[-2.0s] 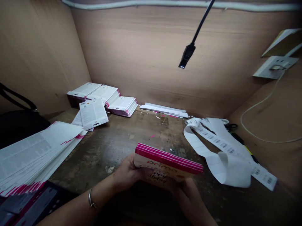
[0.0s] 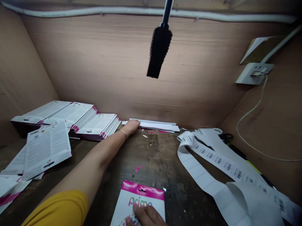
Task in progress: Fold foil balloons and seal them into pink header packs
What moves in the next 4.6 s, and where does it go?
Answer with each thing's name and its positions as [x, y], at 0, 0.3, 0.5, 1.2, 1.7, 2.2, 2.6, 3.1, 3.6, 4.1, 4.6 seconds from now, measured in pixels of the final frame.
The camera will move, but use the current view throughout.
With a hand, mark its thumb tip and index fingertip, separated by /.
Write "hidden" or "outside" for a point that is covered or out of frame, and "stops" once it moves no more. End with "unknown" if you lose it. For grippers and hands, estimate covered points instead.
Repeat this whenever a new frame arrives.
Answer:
stack of pink birthday balloon packs: [141, 210] [141, 210] [141, 210] [141, 210] [141, 210] [141, 210] [141, 210] [141, 210] [141, 210] [141, 210] outside
white paper strip: [152, 125] [156, 126] [160, 176] outside outside outside outside outside outside outside outside
left hand: [140, 128]/[139, 125] [143, 130]/[141, 128] [154, 177]/[152, 178] outside outside outside outside outside outside outside/[118, 223] outside/[123, 225]

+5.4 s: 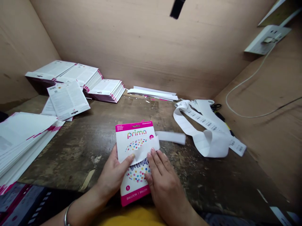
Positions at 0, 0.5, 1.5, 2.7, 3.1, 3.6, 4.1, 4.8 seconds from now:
stack of pink birthday balloon packs: [138, 162] [140, 162] [137, 159] [150, 156] [145, 155] stops
white paper strip: [153, 144] [152, 155] [146, 153] [150, 150] [145, 149] [145, 153] [141, 149] [143, 151]
left hand: [137, 153]/[128, 142] [134, 153]/[126, 139] [134, 154]/[126, 143] [133, 151]/[137, 151] [126, 147]/[129, 147] [133, 154]/[134, 157] [132, 153]/[134, 153] [132, 154]/[133, 154]
right hand: [148, 174]/[147, 157] [164, 157]/[166, 142] [147, 166]/[154, 147] [161, 154]/[156, 146] [153, 153]/[150, 146] [158, 154]/[156, 149] [137, 173]/[137, 153] [151, 173]/[146, 154]

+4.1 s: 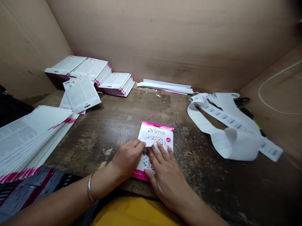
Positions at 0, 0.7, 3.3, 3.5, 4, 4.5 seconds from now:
small barcode sticker: hidden hidden [176, 151] [157, 145] [154, 147] [153, 149]
left hand: [142, 149]/[144, 149] [143, 150]/[143, 149] [142, 162]/[148, 154] [140, 161]/[148, 153] [141, 160]/[148, 153] [145, 161]/[153, 151]
right hand: [148, 170]/[148, 149] [163, 171]/[158, 151] [192, 155]/[189, 154] [159, 142]/[161, 148] [156, 145]/[157, 149] [155, 145]/[161, 148]

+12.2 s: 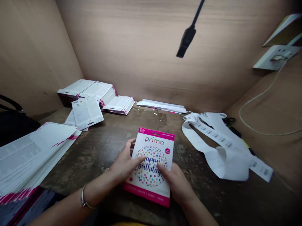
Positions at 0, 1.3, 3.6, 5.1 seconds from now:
white paper strip: hidden hidden [169, 105] [172, 162]
white paper strip: hidden hidden [167, 112] [157, 116]
left hand: [145, 158]/[141, 142] [153, 108]/[152, 105] [155, 106]/[153, 106] [153, 152]/[150, 156]
right hand: [159, 162]/[152, 159] [149, 157]/[145, 151] unknown

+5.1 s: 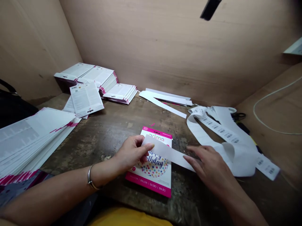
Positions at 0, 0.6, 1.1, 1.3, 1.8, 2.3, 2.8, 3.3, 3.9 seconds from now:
white paper strip: [175, 156] [183, 183] [186, 182] [185, 181] [184, 180] [183, 181] [179, 176] [182, 181] [175, 174]
white paper strip: hidden hidden hidden hidden hidden hidden hidden [179, 168] [181, 137]
left hand: [155, 143]/[151, 148] [168, 144]/[163, 141] [166, 140]/[161, 142] [167, 140]/[162, 143] [167, 139]/[160, 141] [167, 141]/[163, 140] [175, 151]/[171, 136] [175, 139]/[171, 135] [150, 144]/[144, 147]
right hand: [185, 156]/[186, 153] [168, 152]/[164, 142] [169, 151]/[162, 143] [171, 149]/[161, 142] [170, 150]/[160, 143] [169, 153]/[162, 145] [169, 140]/[166, 143] [176, 133]/[175, 136] [166, 108]/[163, 108]

